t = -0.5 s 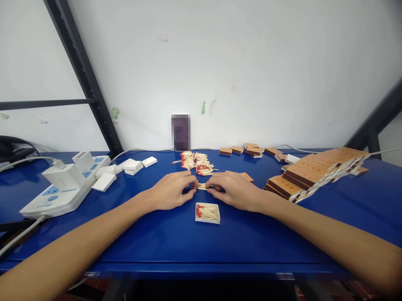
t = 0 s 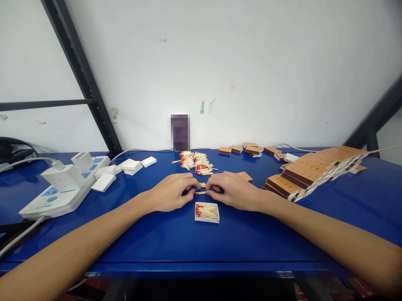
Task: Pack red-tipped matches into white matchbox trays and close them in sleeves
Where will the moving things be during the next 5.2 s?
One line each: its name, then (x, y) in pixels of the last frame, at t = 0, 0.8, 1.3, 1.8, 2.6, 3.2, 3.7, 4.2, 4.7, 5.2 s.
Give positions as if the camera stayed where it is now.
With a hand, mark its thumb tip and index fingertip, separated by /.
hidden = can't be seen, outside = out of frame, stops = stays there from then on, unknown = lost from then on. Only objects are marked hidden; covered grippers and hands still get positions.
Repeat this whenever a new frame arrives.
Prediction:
left hand: (193, 191)/(200, 191) (193, 185)/(194, 184) (194, 185)/(194, 185) (195, 183)/(193, 186) (189, 182)/(196, 183) (190, 187)/(201, 187) (189, 182)/(198, 182) (189, 186)/(198, 188) (191, 185)/(198, 184) (200, 193)/(201, 189)
right hand: (209, 192)/(211, 195) (207, 191)/(205, 190) (207, 190)/(206, 191) (207, 190)/(207, 192) (213, 184)/(212, 185) (210, 185)/(211, 191) (211, 180)/(201, 182) (196, 178)/(196, 181) (206, 169)/(206, 172) (206, 178)/(210, 180)

